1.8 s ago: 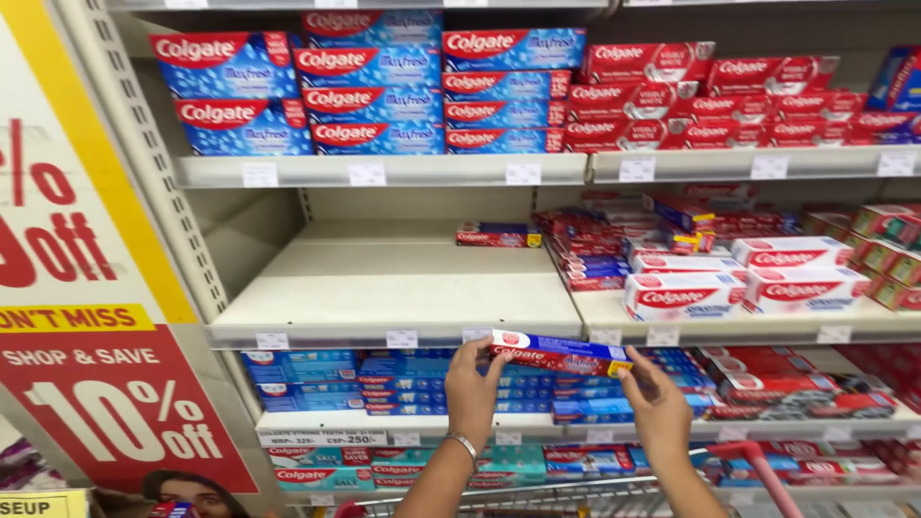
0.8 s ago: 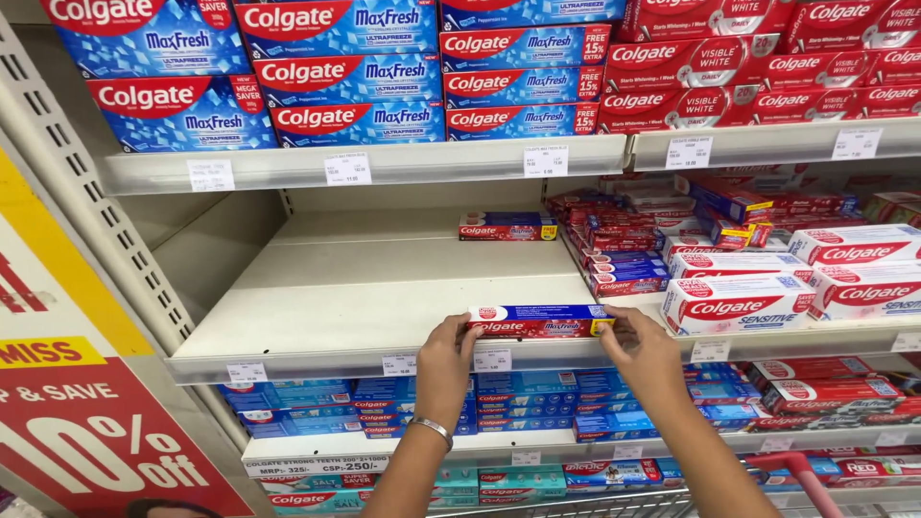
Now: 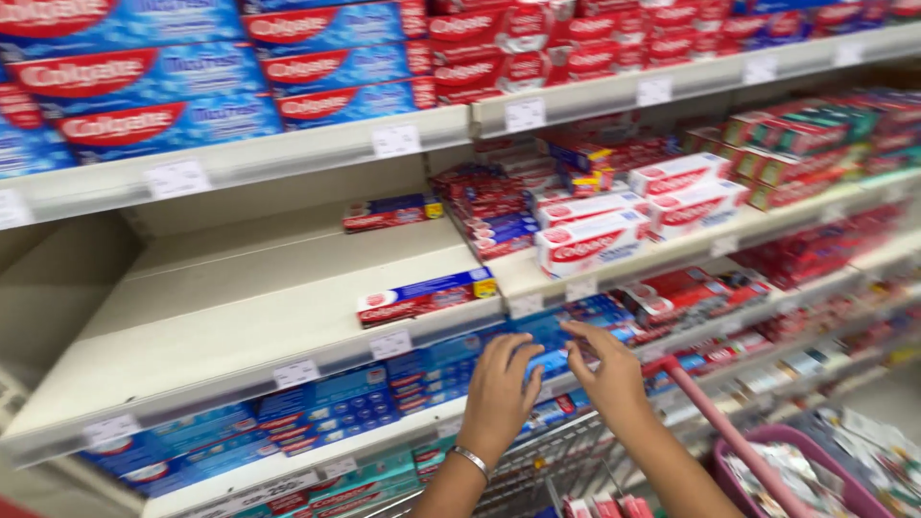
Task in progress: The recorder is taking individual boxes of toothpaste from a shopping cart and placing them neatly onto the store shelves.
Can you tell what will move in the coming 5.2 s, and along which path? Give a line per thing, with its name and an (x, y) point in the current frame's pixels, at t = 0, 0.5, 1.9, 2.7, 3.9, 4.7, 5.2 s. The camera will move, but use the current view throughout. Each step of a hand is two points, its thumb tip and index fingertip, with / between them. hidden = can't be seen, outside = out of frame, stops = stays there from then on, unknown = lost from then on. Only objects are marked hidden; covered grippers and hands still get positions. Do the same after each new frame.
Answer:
red and blue Colgate toothpaste box: hidden hidden outside (648, 462) (476, 387) (441, 319) (436, 312)
left hand: (540, 371)/(537, 350) (644, 482)/(651, 455) outside/(635, 482) (610, 438)/(589, 405) (420, 406)/(397, 380) (391, 347)/(367, 323) (388, 338)/(366, 317)
right hand: (571, 346)/(568, 321) (666, 469)/(665, 447) outside (702, 512)/(712, 500) (548, 384)/(545, 356) (505, 306)/(505, 286) (496, 301)/(496, 282)

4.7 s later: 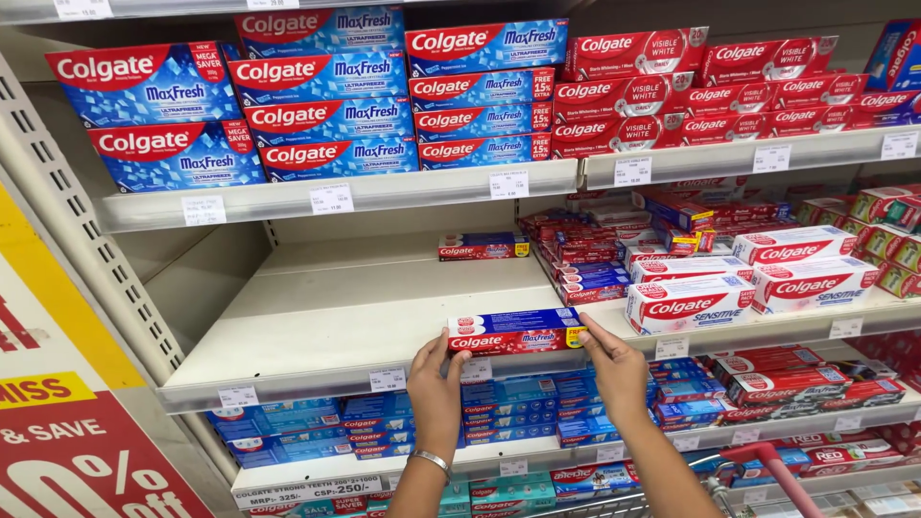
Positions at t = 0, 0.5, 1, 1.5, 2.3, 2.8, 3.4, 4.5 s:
red and blue Colgate toothpaste box: (517, 337) (513, 330) (511, 314) stops
red and blue Colgate toothpaste box: hidden hidden hidden outside outside outside outside (517, 345)
left hand: (466, 354)/(448, 328) (464, 346)/(447, 323) (547, 413)/(536, 398) outside outside outside (673, 508)/(658, 477) (461, 358)/(446, 345)
right hand: (581, 336)/(584, 316) (573, 330)/(575, 311) (633, 425)/(632, 409) outside outside outside outside (578, 349)/(587, 323)

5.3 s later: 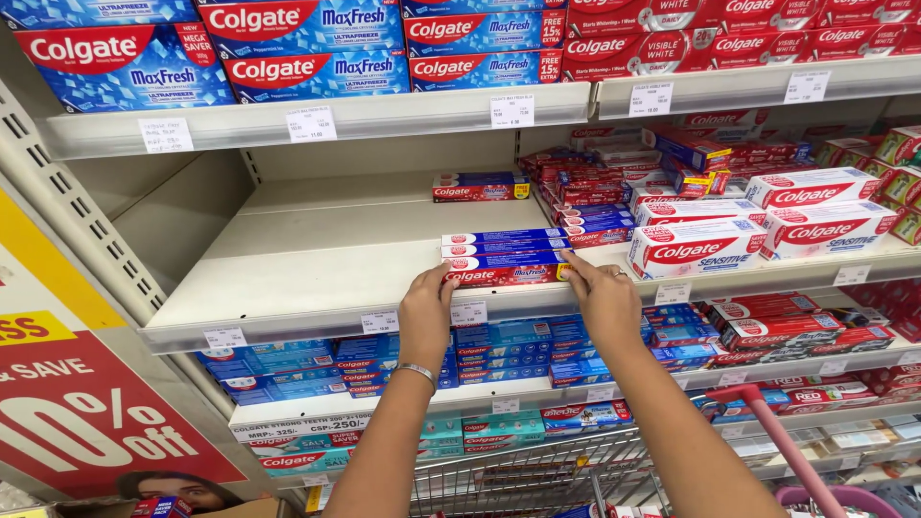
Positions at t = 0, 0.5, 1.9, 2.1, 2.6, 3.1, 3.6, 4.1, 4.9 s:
red and blue Colgate toothpaste box: (504, 236) (503, 231) (497, 227) (496, 223) (490, 212) (480, 202) (474, 198) (475, 194) (493, 179)
red and blue Colgate toothpaste box: (505, 248) (505, 243) (499, 236) (497, 234) (491, 223) (483, 213) (476, 208) (477, 205) (494, 188)
red and blue Colgate toothpaste box: (508, 269) (506, 264) (500, 257) (499, 255) (494, 242) (486, 231) (479, 225) (479, 221) (491, 202)
left hand: (452, 280)/(446, 264) (454, 275)/(446, 259) (450, 268)/(442, 257) (447, 264)/(440, 258) (437, 261)/(437, 246) (432, 248)/(435, 239) (427, 248)/(424, 227) (426, 246)/(422, 215) (608, 423)/(612, 399)
right hand: (563, 273)/(564, 251) (561, 269)/(563, 246) (555, 264)/(557, 241) (549, 262)/(553, 239) (544, 251)/(547, 228) (534, 239)/(535, 217) (534, 230)/(534, 219) (537, 233)/(530, 200) (623, 420)/(623, 395)

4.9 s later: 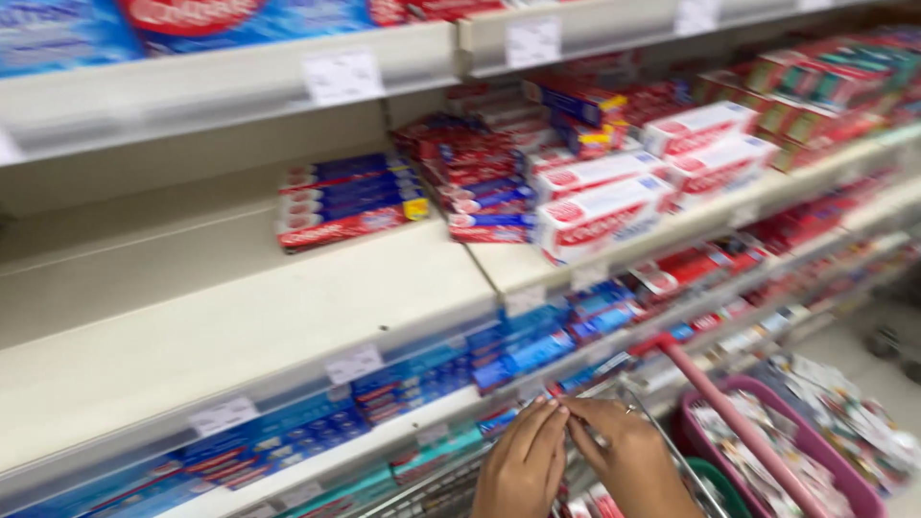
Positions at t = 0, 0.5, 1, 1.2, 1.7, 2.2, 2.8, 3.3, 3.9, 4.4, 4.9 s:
red and blue Colgate toothpaste box: hidden hidden outside outside outside outside outside (651, 515) (605, 501) (492, 432) (420, 309)
left hand: (560, 438)/(559, 411) outside/(631, 491) outside/(605, 474) outside/(606, 472) (617, 500)/(617, 461) (625, 484)/(600, 455) (615, 492)/(594, 460) (608, 504)/(585, 463) outside/(537, 476) (430, 492)/(366, 438) (356, 363)/(318, 318)
right hand: (572, 425)/(566, 397) outside/(652, 516) outside outside outside outside outside outside (695, 511)/(681, 472) (578, 421)/(573, 373) (492, 299)/(494, 259)

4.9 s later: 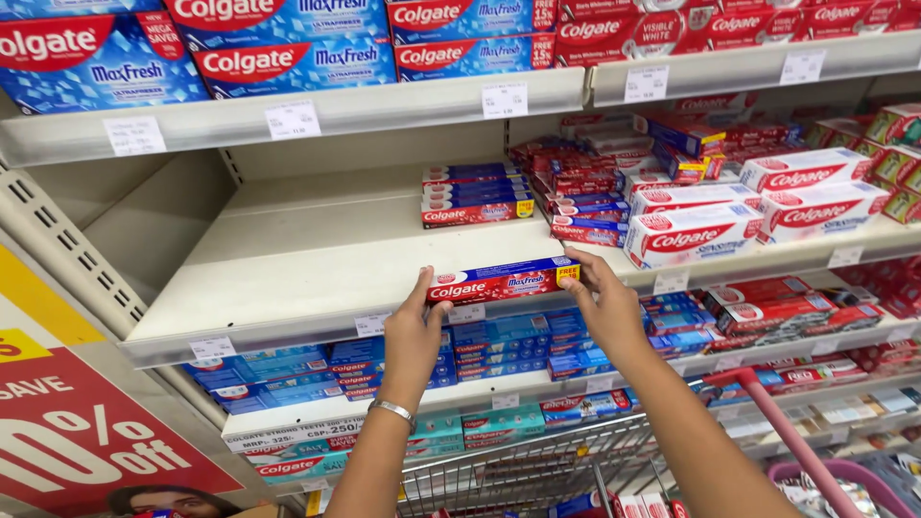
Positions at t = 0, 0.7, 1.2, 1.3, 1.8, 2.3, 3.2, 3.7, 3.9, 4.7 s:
red and blue Colgate toothpaste box: (504, 281) (502, 276) (495, 252) stops
red and blue Colgate toothpaste box: hidden hidden hidden hidden outside outside (615, 445) (540, 344) (514, 304) (496, 271)
left hand: (449, 305)/(429, 267) (443, 289)/(433, 258) (539, 370)/(515, 323) (588, 418)/(577, 366) (634, 500)/(632, 468) (625, 497)/(631, 471) (558, 422)/(545, 392) (473, 350)/(453, 323) (452, 321)/(431, 295) (442, 290)/(420, 271)
right hand: (563, 282)/(572, 250) (553, 282)/(556, 249) (614, 380)/(624, 342) (644, 426)/(652, 388) outside outside (688, 501)/(699, 477) (614, 366)/(623, 336) (586, 316)/(595, 289) (560, 274)/(564, 252)

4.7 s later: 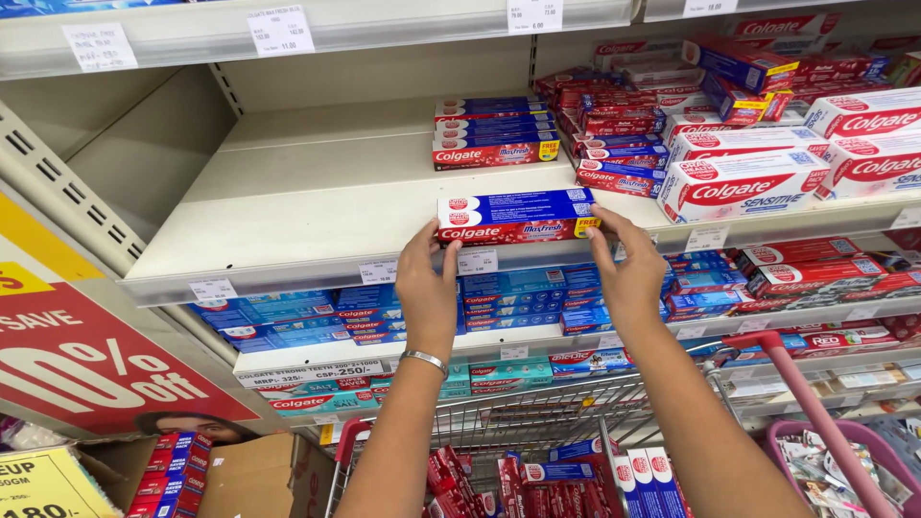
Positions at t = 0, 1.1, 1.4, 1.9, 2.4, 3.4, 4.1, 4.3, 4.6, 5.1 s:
red and blue Colgate toothpaste box: (518, 223) (520, 205) stops
red and blue Colgate toothpaste box: hidden hidden hidden outside outside (719, 507) (675, 418) (632, 352) (563, 278) (542, 233)
left hand: (457, 243)/(434, 221) (617, 366)/(608, 351) (682, 470)/(687, 447) (691, 483)/(684, 444) (694, 462)/(685, 447) (687, 447)/(678, 426) (622, 398)/(602, 370) (569, 350)/(545, 328) (492, 298)/(474, 279) (474, 257)/(455, 239)
right hand: (590, 232)/(598, 207) (661, 369)/(678, 341) (699, 497)/(715, 477) outside outside outside (744, 482)/(759, 458) (710, 393)/(722, 365) (646, 295)/(654, 265) (614, 244)/(631, 209)

